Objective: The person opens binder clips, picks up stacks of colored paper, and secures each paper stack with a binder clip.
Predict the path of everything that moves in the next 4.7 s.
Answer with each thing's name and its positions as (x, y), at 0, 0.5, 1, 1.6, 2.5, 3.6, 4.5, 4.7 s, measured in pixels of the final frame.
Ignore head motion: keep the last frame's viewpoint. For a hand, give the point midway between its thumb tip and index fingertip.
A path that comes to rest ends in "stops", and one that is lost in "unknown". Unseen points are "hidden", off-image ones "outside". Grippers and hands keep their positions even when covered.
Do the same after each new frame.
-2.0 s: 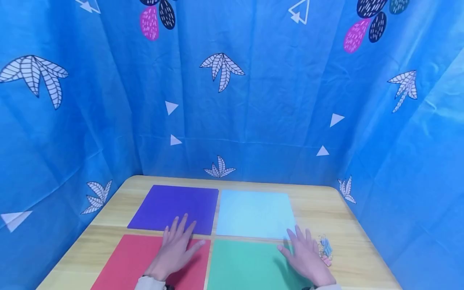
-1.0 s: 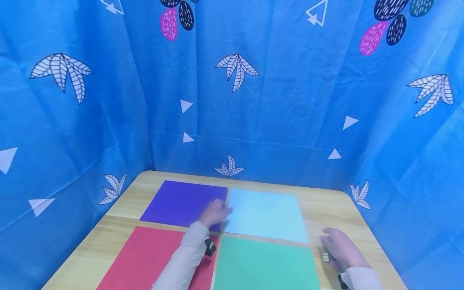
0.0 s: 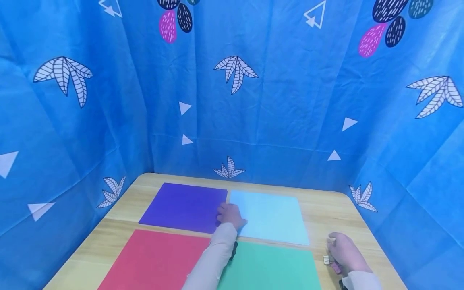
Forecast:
blue binder clip: hidden hidden hidden (326, 247) (323, 239) (319, 233) stops
left hand: (237, 219) (236, 220) (233, 217) (231, 217) (225, 215) (227, 217) (222, 215) (220, 214)
right hand: (327, 241) (327, 250) (327, 253) (324, 248) (323, 241) (319, 236) (319, 232) (319, 231)

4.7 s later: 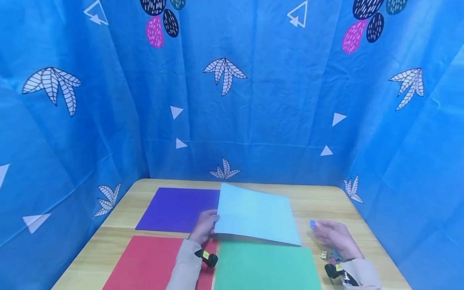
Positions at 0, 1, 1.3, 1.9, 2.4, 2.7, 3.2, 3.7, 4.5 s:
light blue paper stack: (256, 213) (252, 217) (254, 218) (255, 219) (256, 221) (256, 222) (258, 222) stops
blue binder clip: (313, 224) (307, 221) (306, 221) (304, 221) (304, 221) (304, 222) (303, 222) (300, 222) (299, 221)
right hand: (314, 225) (308, 224) (307, 223) (304, 224) (304, 224) (304, 226) (303, 225) stops

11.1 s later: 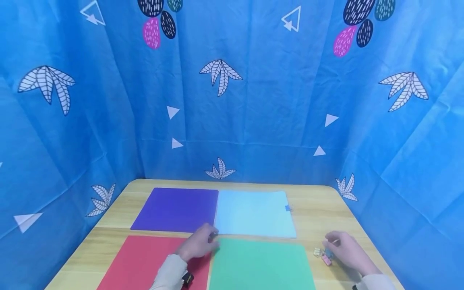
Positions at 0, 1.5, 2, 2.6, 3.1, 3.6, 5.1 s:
teal binder clip: (329, 253) (327, 251) (329, 252) (329, 247) (334, 247) (334, 246) (340, 247)
left hand: (217, 239) (221, 251) (222, 250) (219, 243) (218, 253) (215, 247) (220, 257)
right hand: (322, 242) (323, 252) (326, 249) (329, 245) (334, 249) (331, 250) (341, 251)

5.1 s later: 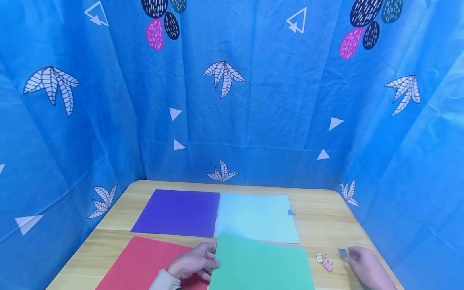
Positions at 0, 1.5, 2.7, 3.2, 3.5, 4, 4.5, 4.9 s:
green paper stack: (262, 266) (252, 261) (243, 252) (242, 249) stops
teal binder clip: (343, 253) (324, 246) (310, 237) (301, 239) (300, 240) (300, 240) (298, 241) (297, 243)
left hand: (221, 260) (208, 244) (196, 235) stops
right hand: (344, 257) (327, 246) (313, 238) (303, 242) (302, 242) (302, 243) (300, 243) (299, 246)

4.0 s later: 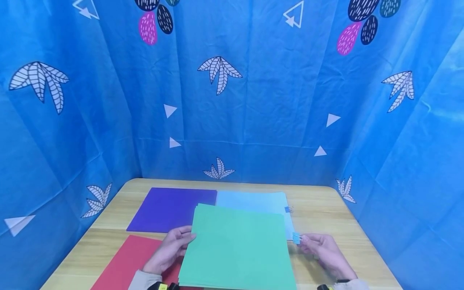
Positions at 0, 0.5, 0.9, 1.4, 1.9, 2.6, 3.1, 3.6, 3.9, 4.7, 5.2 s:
green paper stack: (239, 247) (238, 247) (238, 247) (238, 247) (239, 247) (242, 250) (245, 253) (250, 258) (253, 261) (258, 271) (258, 274)
teal binder clip: (297, 238) (295, 239) (294, 241) (293, 243) (289, 244) (288, 246) (291, 246) (296, 251) (299, 253) (305, 263) (306, 269)
left hand: (191, 233) (191, 232) (190, 231) (192, 232) (194, 233) (194, 234) (196, 236) (200, 239) (203, 243) (212, 256) (209, 255)
right hand: (299, 240) (297, 241) (296, 243) (294, 246) (290, 247) (289, 249) (293, 248) (299, 250) (303, 251) (311, 266) (313, 270)

